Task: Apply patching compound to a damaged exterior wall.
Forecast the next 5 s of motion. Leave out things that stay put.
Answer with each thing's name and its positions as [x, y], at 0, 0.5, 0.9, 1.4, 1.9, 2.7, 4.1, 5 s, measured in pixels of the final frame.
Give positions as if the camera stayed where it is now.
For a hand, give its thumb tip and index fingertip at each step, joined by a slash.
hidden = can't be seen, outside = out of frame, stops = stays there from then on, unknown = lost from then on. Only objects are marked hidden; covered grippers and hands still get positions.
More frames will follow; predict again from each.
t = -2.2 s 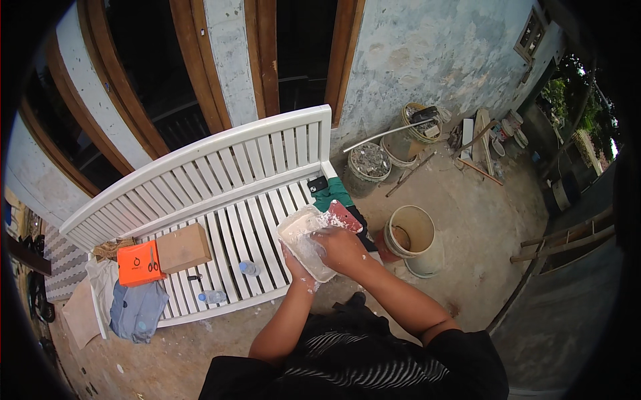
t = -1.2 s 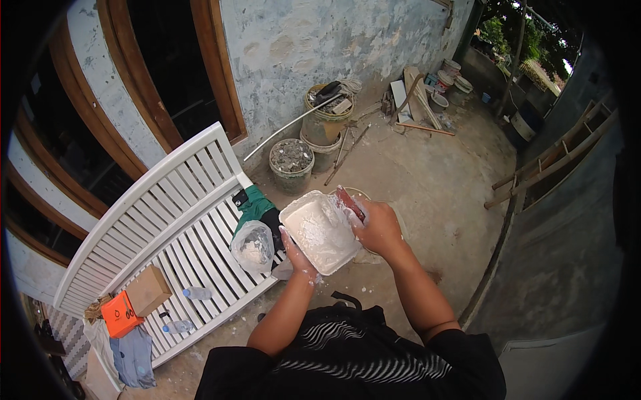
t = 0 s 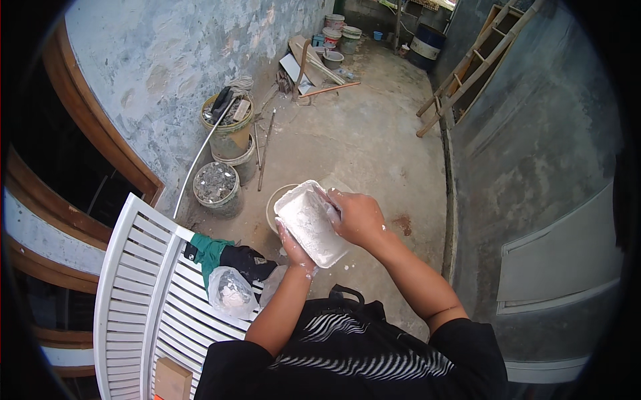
white rectangular plastic tray of compound: [311, 223] [304, 215] [313, 223] [316, 221] [319, 207] [322, 217] [319, 222] [326, 229]
red putty scraper: [330, 205] [300, 228] [319, 213] [321, 210] [304, 220] [343, 202] [324, 212] [321, 213]
left hand: [275, 220]/[297, 201] [277, 217]/[301, 205] [280, 213]/[304, 199] [286, 211]/[311, 196] [297, 214]/[309, 202] [292, 206]/[318, 191] [290, 211]/[313, 197] [296, 209]/[319, 198]
right hand: [333, 214]/[331, 201] [306, 238]/[306, 225] [324, 229]/[320, 208] [324, 222]/[323, 203] [312, 230]/[308, 216] [347, 215]/[347, 199] [327, 226]/[328, 208] [332, 226]/[324, 211]

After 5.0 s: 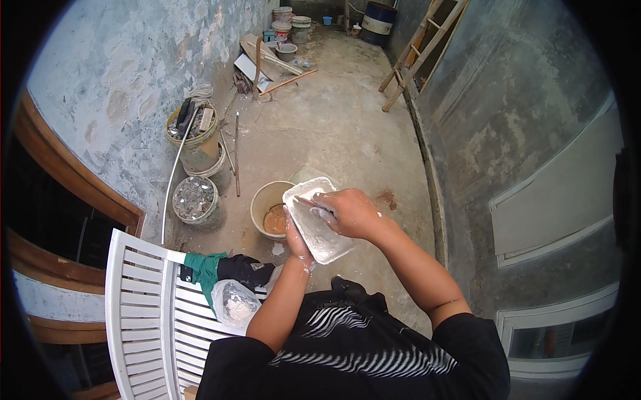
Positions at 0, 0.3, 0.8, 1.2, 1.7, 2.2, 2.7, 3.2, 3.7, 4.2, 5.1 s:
white rectangular plastic tray of compound: [319, 220] [318, 221] [308, 215] [296, 210] [291, 210] [289, 212] [288, 214] [293, 214] [294, 215] [305, 222] [314, 230]
red putty scraper: [312, 206] [311, 208] [310, 213] [317, 181] [318, 187] [312, 194] [301, 188] [297, 189] [293, 196] [289, 190] [293, 226]
left hand: [285, 207]/[306, 191] [284, 207]/[309, 194] [274, 203]/[298, 189] [260, 208]/[277, 189] [256, 213]/[274, 190] [258, 220]/[273, 196] [257, 219]/[272, 195] [259, 211]/[277, 192] [261, 207]/[282, 189] [273, 206]/[294, 192] [286, 208]/[301, 200]
right hand: [326, 216]/[315, 202] [325, 217]/[312, 205] [331, 217]/[312, 208] [329, 194]/[318, 183] [324, 201]/[320, 192] [315, 207]/[313, 202] [306, 201]/[303, 195] [309, 201]/[302, 188] [307, 204]/[295, 193] [304, 194]/[291, 189] [308, 214]/[301, 218]

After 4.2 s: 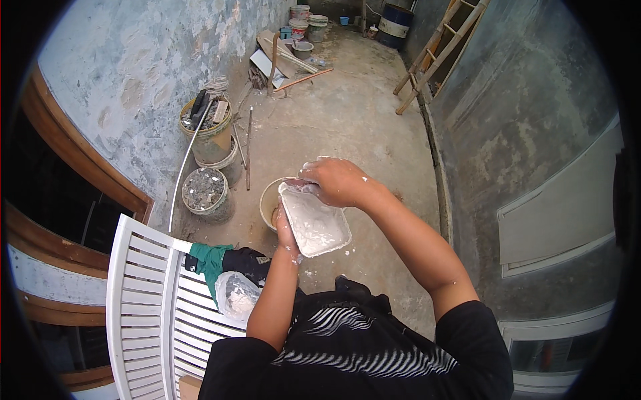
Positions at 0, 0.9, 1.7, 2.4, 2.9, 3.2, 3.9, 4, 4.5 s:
white rectangular plastic tray of compound: [314, 218] [321, 226] [307, 211] [310, 211] [316, 214] [316, 212] [324, 217] [322, 215] [326, 224]
red putty scraper: [299, 184] [301, 220] [321, 176] [321, 205] [331, 193] [330, 205] [336, 199] [332, 213] [341, 192]
left hand: [282, 199]/[304, 187] [296, 202]/[310, 196] [270, 210]/[288, 189] [282, 215]/[294, 192] [286, 223]/[295, 196] [291, 223]/[298, 196] [298, 226]/[306, 199] [298, 226]/[306, 201] [295, 234]/[302, 208]
right hand: [314, 189]/[301, 184] [317, 209]/[309, 212] [334, 186]/[320, 174] [332, 210]/[320, 193] [344, 198]/[329, 185] [345, 212]/[327, 199] [349, 205]/[335, 193] [345, 215]/[331, 203] [350, 203]/[336, 186]

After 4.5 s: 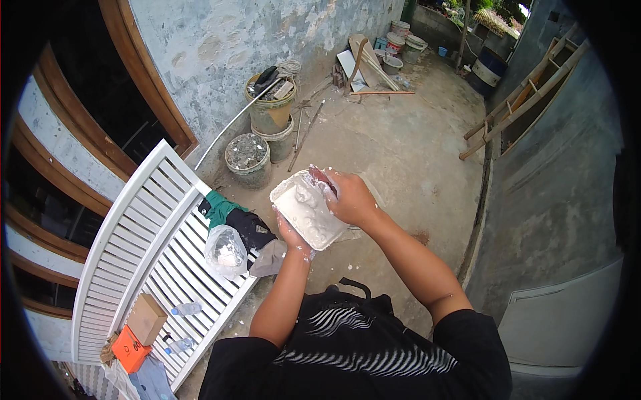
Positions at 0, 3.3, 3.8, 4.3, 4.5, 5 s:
white rectangular plastic tray of compound: [309, 210] hidden [210, 274] [197, 254] [197, 247] [223, 226]
red putty scraper: [322, 181] hidden [214, 259] [196, 234] [208, 215] [239, 187]
right hand: [327, 194]/[321, 173] [239, 272]/[235, 264] [220, 257]/[221, 252] [189, 244]/[188, 237] [185, 242]/[181, 233] [206, 218]/[202, 204]

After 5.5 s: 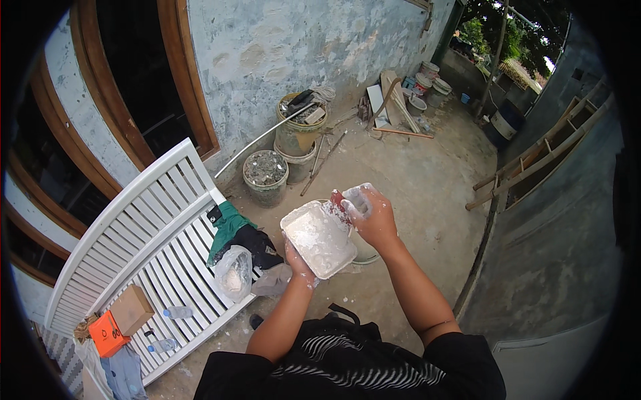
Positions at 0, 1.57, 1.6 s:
white rectangular plastic tray of compound: [319, 239] [370, 223] [370, 223]
red putty scraper: [340, 205] [373, 223] [372, 221]
left hand: [285, 232]/[306, 217] [349, 211]/[369, 208] [348, 209]/[369, 207]
right hand: [349, 209]/[352, 196] [379, 234]/[379, 216] [379, 234]/[378, 215]

